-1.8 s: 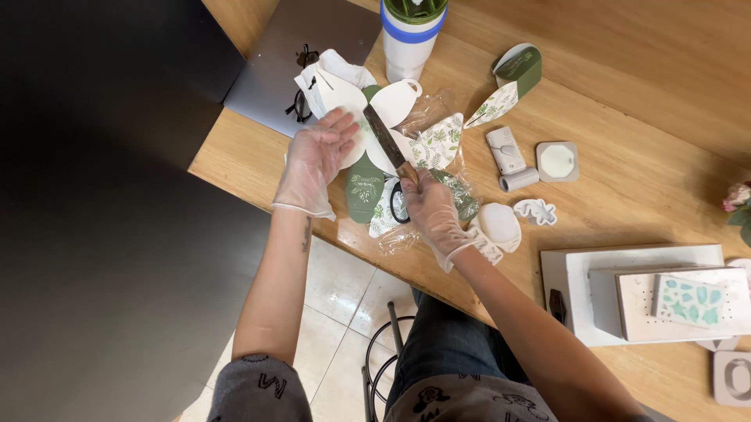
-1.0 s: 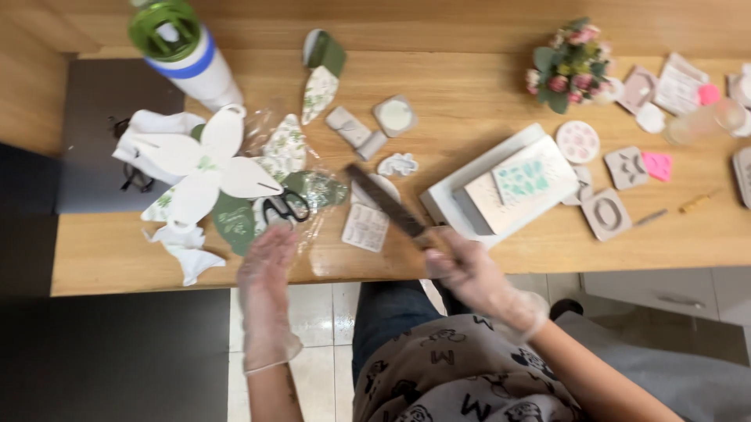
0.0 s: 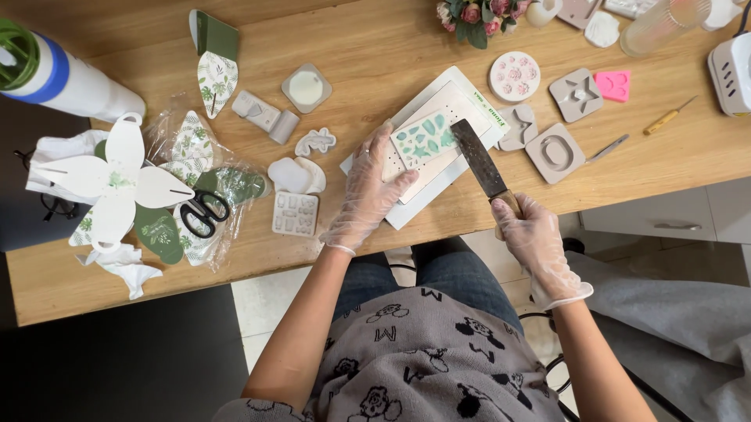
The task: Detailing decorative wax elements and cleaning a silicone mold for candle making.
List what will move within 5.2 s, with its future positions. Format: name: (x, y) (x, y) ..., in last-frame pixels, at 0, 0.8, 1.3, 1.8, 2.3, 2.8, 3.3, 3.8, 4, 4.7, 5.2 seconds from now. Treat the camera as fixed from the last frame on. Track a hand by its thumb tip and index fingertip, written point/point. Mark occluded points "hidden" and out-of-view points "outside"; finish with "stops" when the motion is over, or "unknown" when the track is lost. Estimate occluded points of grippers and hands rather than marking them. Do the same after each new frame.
wooden-handled knife: (488, 176) (480, 174) (483, 176) (482, 174) (477, 178) (483, 165) (480, 167) (478, 165) (474, 172) stops
right hand: (495, 205)/(497, 210) (493, 205)/(495, 216) (497, 205)/(502, 220) (495, 205)/(502, 219) (490, 202)/(502, 221) (495, 192)/(504, 211) (493, 194)/(503, 210) (494, 186)/(506, 201) (490, 194)/(501, 211) (489, 204)/(493, 213) (485, 201)/(491, 215)

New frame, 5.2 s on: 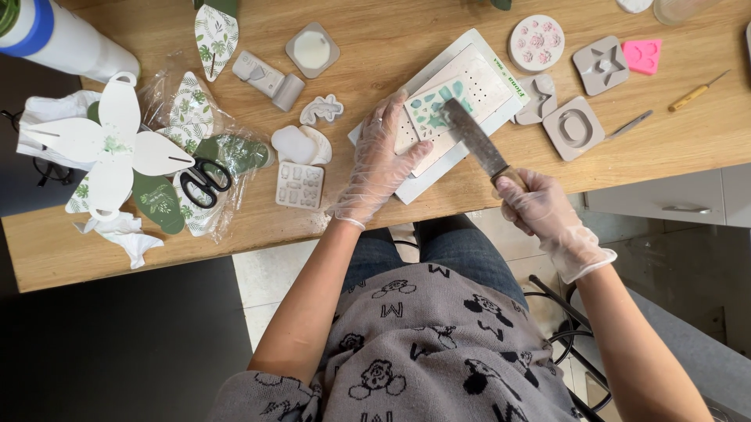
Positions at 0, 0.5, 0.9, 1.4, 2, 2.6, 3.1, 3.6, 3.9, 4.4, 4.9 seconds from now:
wooden-handled knife: (485, 150) (484, 151) (498, 139) (485, 140) (483, 137) (469, 148) (474, 131) (464, 140) (457, 147) (462, 147) (451, 155)
left hand: (429, 149)/(408, 93) (429, 148)/(407, 92) (429, 148)/(407, 91) (429, 147)/(406, 91) (429, 149)/(409, 93) (430, 147)/(407, 90) (431, 147)/(408, 90) (432, 146)/(409, 89) (434, 145)/(410, 89) (426, 149)/(392, 101) (431, 161)/(403, 107)
right hand: (498, 179)/(503, 195) (501, 182)/(505, 197) (511, 168)/(514, 185) (501, 167)/(510, 186) (496, 165)/(504, 183) (481, 177)/(494, 197) (487, 162)/(493, 177) (476, 168)/(486, 185) (473, 177)/(480, 192) (475, 178)/(482, 194) (461, 188)/(464, 202)

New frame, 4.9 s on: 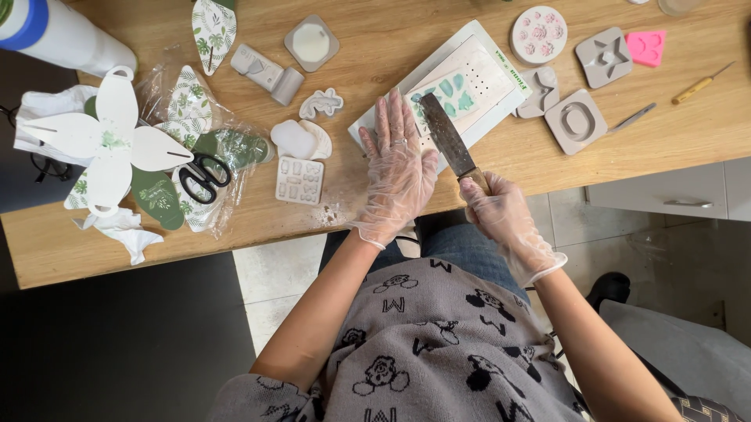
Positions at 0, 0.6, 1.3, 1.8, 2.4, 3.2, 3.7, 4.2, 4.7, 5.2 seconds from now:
wooden-handled knife: (453, 150) (446, 150) (367, 156) (162, 150) (122, 148) (185, 132) (493, 131) (472, 125) (448, 129) (438, 141)
left hand: (433, 156)/(405, 102) (430, 168)/(406, 102) (354, 168)/(309, 96) (136, 175)/(129, 172) (112, 131)/(111, 139) (80, 131)/(70, 138) (386, 152)/(357, 91) (419, 140)/(399, 82) stops
right hand: (463, 183)/(466, 197) (457, 184)/(458, 196) (394, 181)/(392, 200) (185, 160)/(193, 174) (144, 161)/(153, 171) (220, 159)/(224, 172) (500, 170)/(507, 161) (476, 178)/(491, 143) (455, 178)/(468, 140) (450, 189)/(458, 151)

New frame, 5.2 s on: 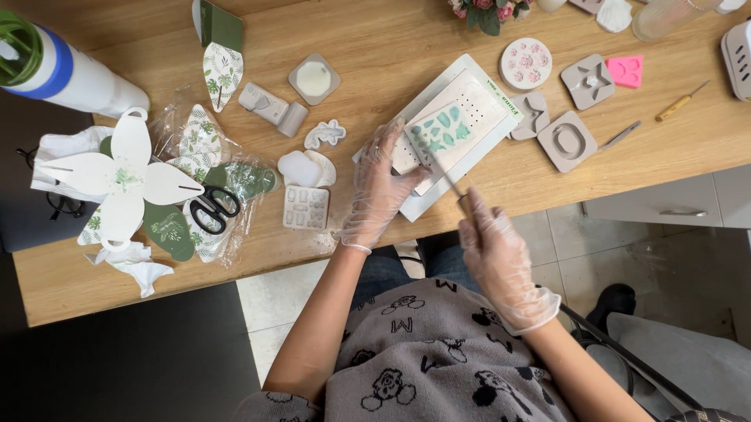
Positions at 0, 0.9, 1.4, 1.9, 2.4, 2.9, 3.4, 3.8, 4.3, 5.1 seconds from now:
wooden-handled knife: (445, 175) (464, 159) (465, 156) (459, 157) (457, 153) (444, 175) (479, 163) (494, 151) (493, 148) (560, 126)
left hand: (431, 174)/(407, 119) (433, 172)/(407, 118) (432, 171)/(406, 118) (435, 176)/(406, 118) (435, 176)/(404, 118) (434, 176)/(404, 117) (434, 174)/(402, 117) (434, 172)/(402, 116) (435, 171)/(404, 114) (441, 163)/(401, 104)
right hand: (460, 222)/(465, 184) (473, 205)/(484, 170) (472, 202)/(484, 165) (473, 204)/(480, 168) (473, 202)/(479, 166) (466, 219)/(466, 182) (496, 202)/(497, 180) (527, 175)/(518, 182) (526, 168)/(527, 181) (584, 150)/(560, 167)

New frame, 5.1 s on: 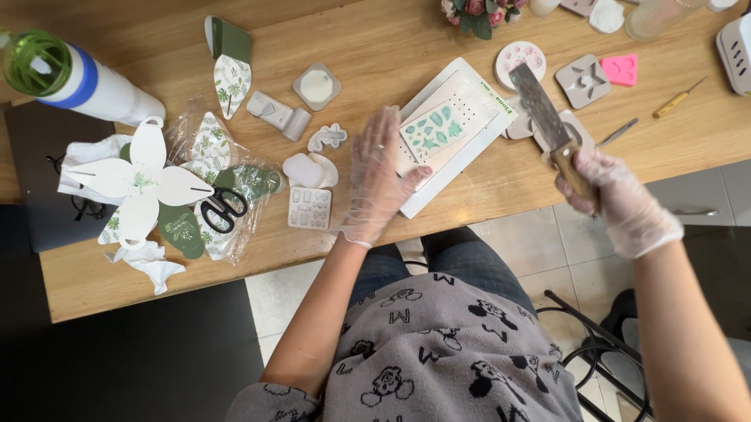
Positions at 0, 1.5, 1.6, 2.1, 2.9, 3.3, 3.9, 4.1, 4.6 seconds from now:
wooden-handled knife: (552, 127) (467, 163) (452, 169) (453, 169) (459, 168) (427, 163) (422, 170) (426, 174) (412, 177)
white silicone mold with teal wax shapes: (432, 130) (420, 131) (420, 131) (420, 131) (438, 115) (439, 124) stops
left hand: (435, 165)/(395, 109) (406, 190)/(389, 161) (404, 189)/(386, 154) (395, 165)/(375, 136) (437, 152)/(411, 93) (366, 138)/(381, 124) (364, 153)/(371, 126) (373, 158)/(372, 129) (358, 137)/(361, 115)
right hand: (576, 149)/(553, 167) (492, 189)/(481, 195) (479, 195)/(470, 200) (479, 196)/(468, 199) (474, 205)/(471, 193) (449, 194)/(444, 187) (447, 195)/(440, 203) (451, 201)/(446, 210) (441, 205)/(436, 212)

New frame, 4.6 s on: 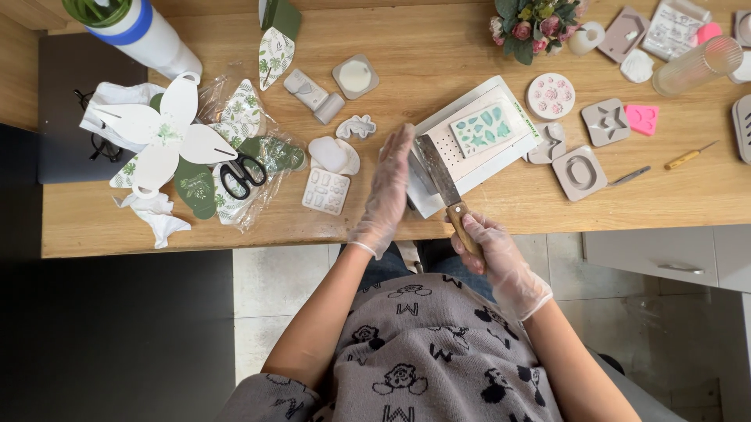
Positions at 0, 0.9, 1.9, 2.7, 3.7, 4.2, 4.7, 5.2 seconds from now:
wooden-handled knife: (444, 183) (216, 155) (203, 165) (188, 157) (185, 153) (185, 140) (146, 144) (177, 147)
left hand: (410, 132)/(408, 114) (204, 151)/(206, 151) (144, 133)/(147, 136) (153, 153)/(159, 145) (135, 168)/(140, 143) (104, 152)/(116, 140) (45, 170)/(110, 145) (50, 176)/(114, 149)
right hand: (467, 214)/(460, 220) (254, 181)/(253, 187) (238, 187)/(234, 184) (216, 180)/(222, 165) (215, 174)/(220, 164) (212, 161)/(216, 155) (185, 162)/(174, 132) (206, 150)/(208, 152)

